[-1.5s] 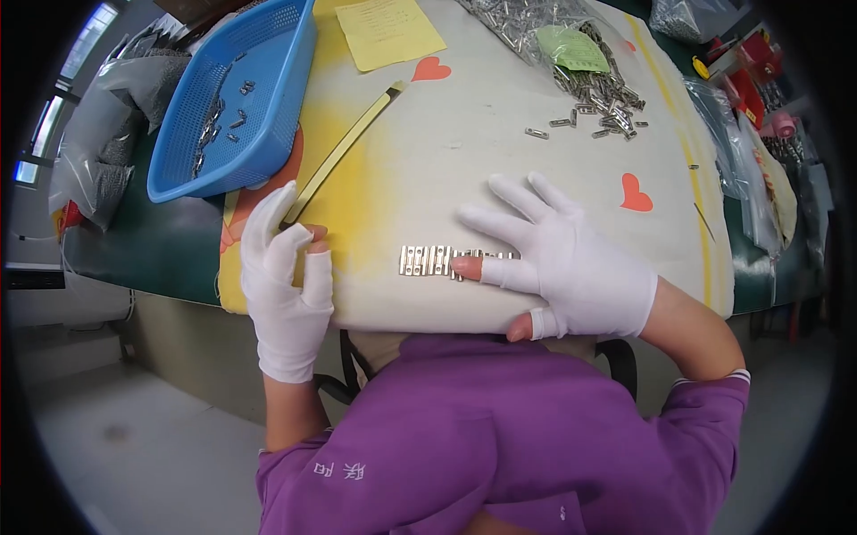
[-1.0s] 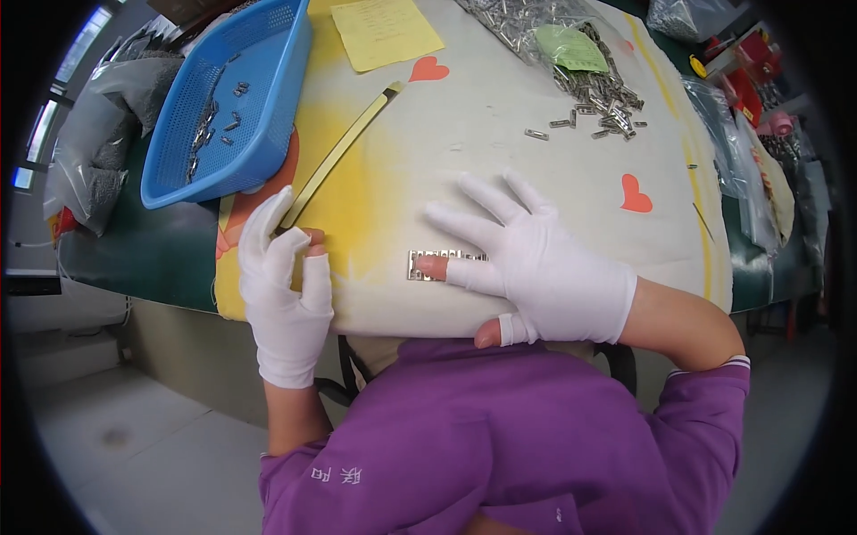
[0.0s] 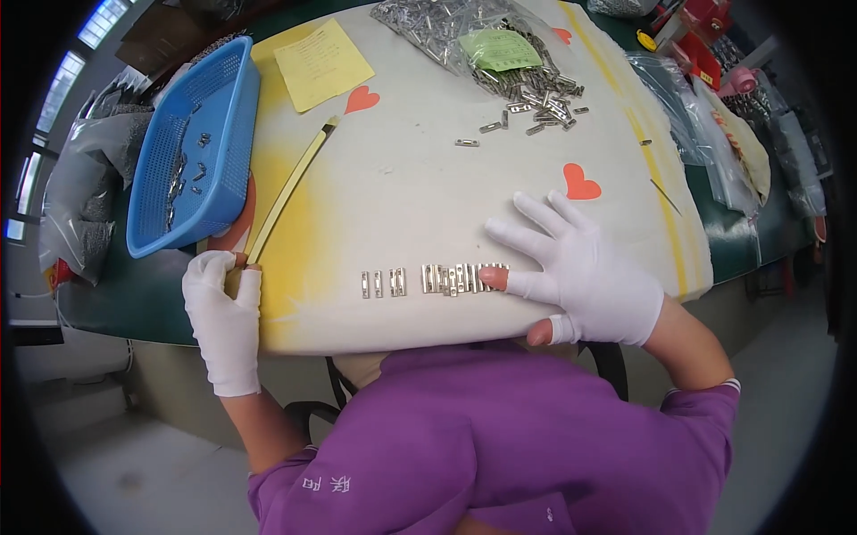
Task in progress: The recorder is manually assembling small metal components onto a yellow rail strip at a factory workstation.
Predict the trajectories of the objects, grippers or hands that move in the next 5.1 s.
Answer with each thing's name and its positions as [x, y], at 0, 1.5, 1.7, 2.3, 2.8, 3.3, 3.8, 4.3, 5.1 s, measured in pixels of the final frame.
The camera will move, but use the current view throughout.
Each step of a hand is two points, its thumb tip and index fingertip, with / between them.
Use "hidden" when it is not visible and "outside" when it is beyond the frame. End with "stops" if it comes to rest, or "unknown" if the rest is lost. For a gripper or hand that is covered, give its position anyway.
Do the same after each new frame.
long yellow rail strip: [284, 195] [426, 283] [430, 277] [439, 271] [444, 275] [446, 275] [448, 294] [448, 296] [448, 310]
row of small metal links: [442, 280] [423, 283] [433, 277] [442, 262] [444, 262] [445, 265] [447, 294] [448, 298] [448, 319]
left hand: [247, 271]/[236, 262] [331, 295]/[323, 273] [333, 290]/[326, 271] [365, 280]/[361, 267] [371, 278]/[368, 269] [371, 277]/[368, 270] [367, 300]/[371, 299] [363, 299]/[364, 285] [370, 321]/[366, 310]
right hand: [522, 353]/[493, 273] [525, 291]/[509, 268] [523, 282]/[514, 265] [524, 271]/[522, 260] [527, 274]/[527, 265] [522, 274]/[523, 266] [528, 294]/[533, 292] [524, 290]/[524, 278] [526, 312]/[529, 306]

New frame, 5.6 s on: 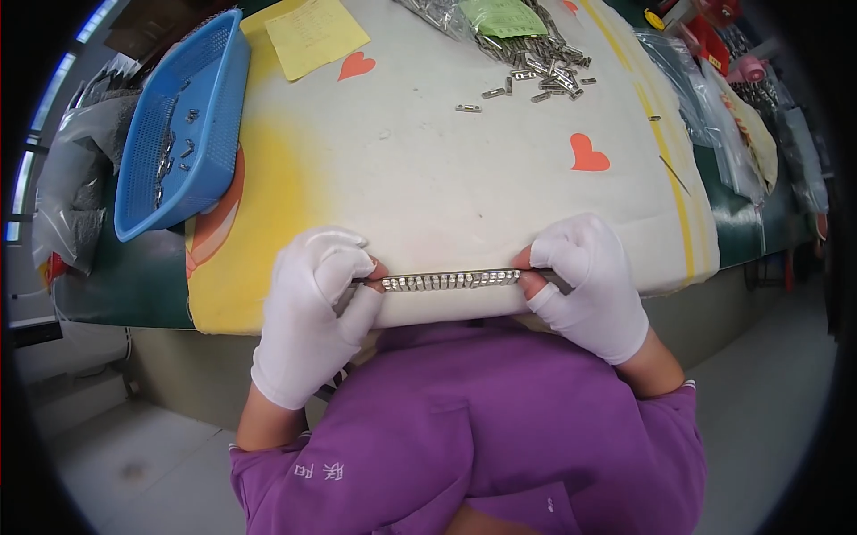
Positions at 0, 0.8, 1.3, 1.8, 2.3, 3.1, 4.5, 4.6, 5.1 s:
long yellow rail strip: [450, 277] [186, 81] [183, 105] [243, 397] [191, 345] [330, 8] [351, 1] stops
row of small metal links: [450, 281] [197, 79] hidden hidden hidden hidden hidden hidden hidden
loose pile of metal links: [550, 72] [550, 72] [550, 72] [550, 72] [550, 72] [550, 72] [498, 122] [530, 126] [497, 146]
left hand: [368, 285]/[365, 269] [159, 116]/[217, 73] [172, 98]/[178, 87] [121, 114]/[127, 98] [295, 39]/[317, 35] [289, 70]/[301, 58] [488, 175]/[467, 71] [499, 180]/[486, 77] [484, 178]/[479, 123]
right hand: [532, 275]/[531, 266] [265, 64]/[268, 67] [197, 93]/[194, 55] [495, 179]/[464, 128] [506, 158]/[496, 111] [349, 36]/[351, 23] [510, 132]/[478, 110] [549, 106]/[519, 75] [515, 157]/[492, 119]

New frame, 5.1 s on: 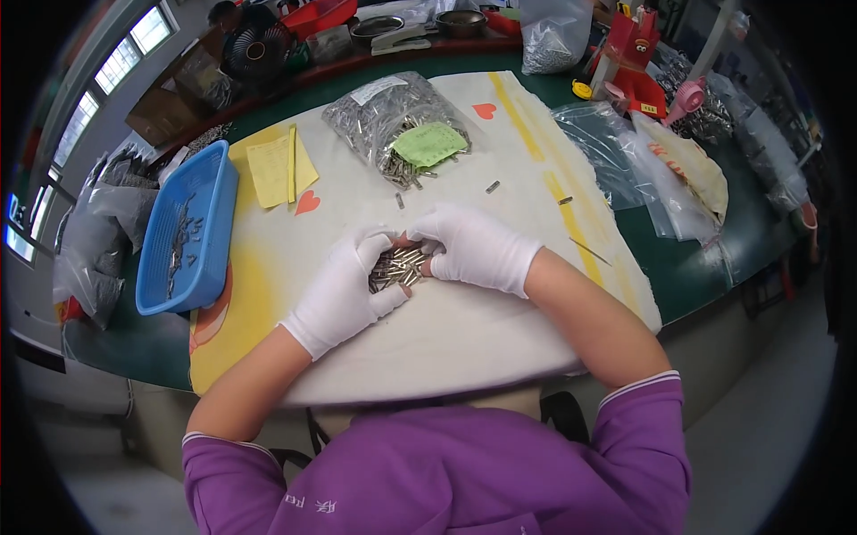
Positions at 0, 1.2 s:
loose pile of metal links: [398, 267] [361, 270]
left hand: [402, 291]/[394, 246] [233, 133]/[208, 116]
right hand: [430, 269]/[410, 239] [397, 281]/[390, 256]

